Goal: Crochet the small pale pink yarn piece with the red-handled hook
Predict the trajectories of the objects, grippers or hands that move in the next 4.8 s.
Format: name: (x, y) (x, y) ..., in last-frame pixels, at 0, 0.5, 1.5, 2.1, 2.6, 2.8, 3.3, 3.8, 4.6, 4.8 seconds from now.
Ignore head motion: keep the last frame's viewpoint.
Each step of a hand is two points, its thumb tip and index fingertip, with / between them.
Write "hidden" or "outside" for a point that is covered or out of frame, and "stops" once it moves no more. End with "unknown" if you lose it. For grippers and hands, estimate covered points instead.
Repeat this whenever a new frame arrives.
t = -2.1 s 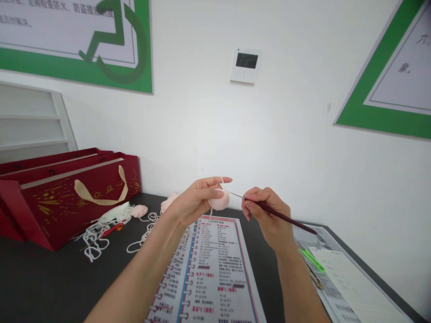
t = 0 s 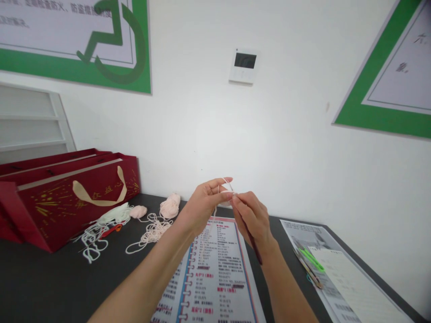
red-handled crochet hook: (245, 223) (272, 215) (249, 221) (273, 216) (266, 200) (274, 209) (258, 230) (242, 224) (267, 234) (267, 233)
small pale pink crochet piece: (226, 198) (222, 191) (224, 200) (215, 202) (223, 199) (223, 197) (225, 193) (225, 199) (221, 192) (221, 191)
left hand: (237, 191)/(235, 178) (229, 188)/(230, 172) (233, 191)/(234, 177) (223, 195)/(231, 185) (230, 195)/(233, 182) (230, 193)/(232, 180) (233, 190)/(232, 176) (235, 191)/(235, 179) (228, 189)/(231, 177) (228, 190)/(232, 177)
right hand: (232, 205)/(225, 203) (244, 196)/(243, 205) (234, 203)/(233, 204) (244, 208)/(247, 209) (249, 194)/(254, 201) (248, 198)/(250, 204) (237, 204)/(237, 210) (232, 205)/(225, 204) (240, 207)/(239, 213) (240, 206)/(240, 213)

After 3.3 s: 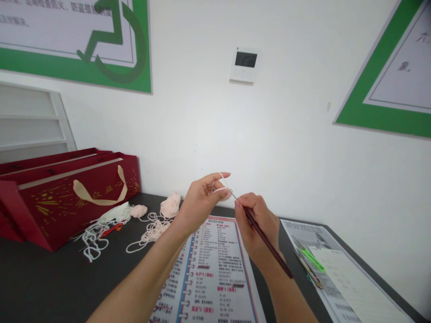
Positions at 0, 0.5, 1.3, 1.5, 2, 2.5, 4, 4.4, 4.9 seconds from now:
red-handled crochet hook: (259, 230) (242, 223) (268, 234) (268, 233) (254, 227) (261, 199) (274, 206) (274, 208) (274, 217)
small pale pink crochet piece: (225, 193) (225, 198) (221, 191) (221, 191) (216, 191) (227, 199) (219, 206) (225, 197) (224, 195)
left hand: (233, 189)/(232, 175) (235, 191)/(235, 178) (228, 188)/(231, 176) (228, 189)/(233, 177) (225, 188)/(229, 176) (235, 194)/(236, 177) (228, 201)/(235, 189) (232, 193)/(233, 178) (230, 188)/(229, 177)
right hand: (237, 204)/(237, 210) (232, 205)/(225, 204) (240, 206)/(239, 213) (240, 205)/(241, 212) (236, 208)/(235, 216) (243, 191)/(249, 201) (253, 202)/(257, 205) (247, 196)/(249, 202) (245, 199)/(247, 206)

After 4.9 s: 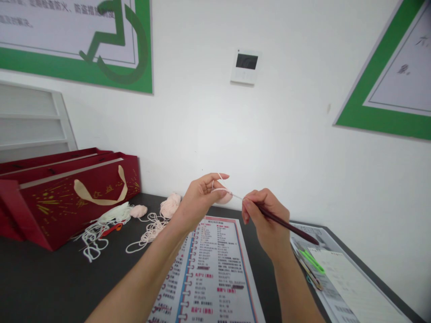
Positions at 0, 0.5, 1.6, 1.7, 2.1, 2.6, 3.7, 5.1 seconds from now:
red-handled crochet hook: (274, 218) (266, 223) (258, 215) (261, 210) (258, 222) (267, 220) (247, 225) (274, 212)
right hand: (245, 200)/(247, 206) (241, 201)/(241, 208) (235, 197)/(235, 203) (239, 194)/(240, 202) (238, 200)/(238, 206) (242, 203)/(242, 209) (234, 205)/(232, 205) (247, 199)/(250, 204)

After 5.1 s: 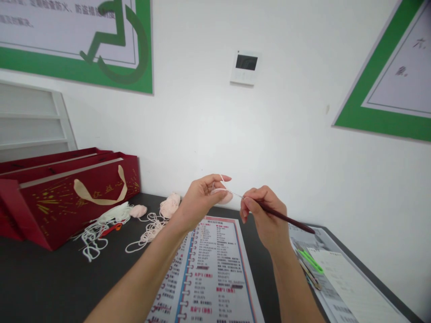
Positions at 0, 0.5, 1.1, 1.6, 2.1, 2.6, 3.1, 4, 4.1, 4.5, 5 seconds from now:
red-handled crochet hook: (273, 212) (272, 217) (255, 220) (246, 231) (270, 201) (256, 218) (272, 211) (275, 214) (273, 215) (267, 223) (257, 220)
left hand: (230, 190)/(232, 180) (232, 190)/(231, 179) (238, 195)/(236, 180) (227, 188)/(229, 173) (233, 193)/(234, 176) (233, 193)/(235, 180) (226, 195)/(231, 183) (233, 193)/(233, 182) (232, 192)/(233, 181) (230, 190)/(230, 176) (238, 194)/(237, 177)
right hand: (247, 198)/(249, 204) (244, 199)/(246, 206) (235, 205)/(232, 205) (230, 207)/(225, 209) (247, 193)/(252, 204) (235, 203)/(235, 203) (246, 203)/(249, 204) (247, 200)/(249, 206) (244, 201)/(245, 206) (240, 201)/(240, 208) (236, 202)/(234, 204)

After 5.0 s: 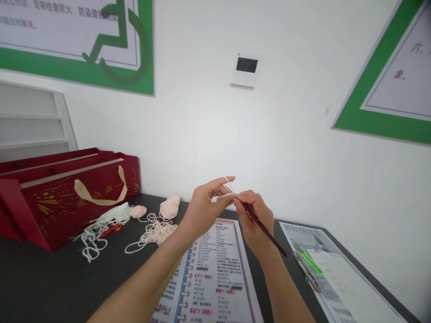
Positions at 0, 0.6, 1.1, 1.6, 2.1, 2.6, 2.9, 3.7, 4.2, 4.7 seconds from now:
red-handled crochet hook: (256, 221) (246, 232) (273, 204) (259, 219) (273, 213) (276, 213) (276, 209) (258, 220) (242, 231) (277, 221)
small pale pink crochet piece: (228, 198) (222, 191) (228, 198) (226, 200) (219, 201) (216, 208) (225, 198) (227, 197) (224, 192) (223, 194)
left hand: (238, 194)/(237, 178) (227, 188)/(225, 172) (234, 194)/(233, 179) (234, 193)/(236, 178) (226, 195)/(232, 182) (225, 203)/(234, 193) (232, 193)/(233, 179) (236, 193)/(234, 177) (230, 188)/(229, 172) (230, 191)/(232, 177)
right hand: (236, 202)/(234, 204) (231, 207)/(227, 210) (248, 195)/(252, 204) (238, 204)/(240, 203) (248, 205)/(251, 205) (252, 209)/(256, 210) (251, 200)/(256, 205) (238, 201)/(237, 204) (229, 207)/(223, 209) (247, 201)/(249, 208)

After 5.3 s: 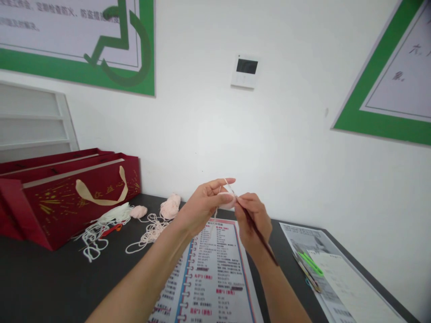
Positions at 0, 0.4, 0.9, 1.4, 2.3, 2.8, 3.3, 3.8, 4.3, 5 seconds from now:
red-handled crochet hook: (253, 224) (268, 213) (275, 212) (277, 216) (248, 227) (254, 235) (263, 212) (263, 217) (272, 221) (277, 217)
small pale pink crochet piece: (227, 201) (219, 199) (217, 206) (224, 199) (225, 201) (220, 192) (226, 201) (221, 196) (215, 203) (224, 198)
left hand: (236, 195)/(237, 180) (226, 194)/(229, 180) (226, 203)/(233, 193) (232, 194)/(232, 180) (238, 197)/(236, 182) (227, 188)/(226, 171) (237, 196)/(235, 177) (228, 191)/(230, 178) (222, 198)/(231, 187) (234, 195)/(233, 182)
right hand: (236, 206)/(237, 206) (245, 203)/(247, 203) (252, 207)/(257, 210) (248, 202)/(251, 207) (233, 208)/(228, 207) (235, 208)/(233, 211) (240, 198)/(243, 203) (241, 204)/(243, 204) (245, 212)/(247, 213) (249, 203)/(252, 208)

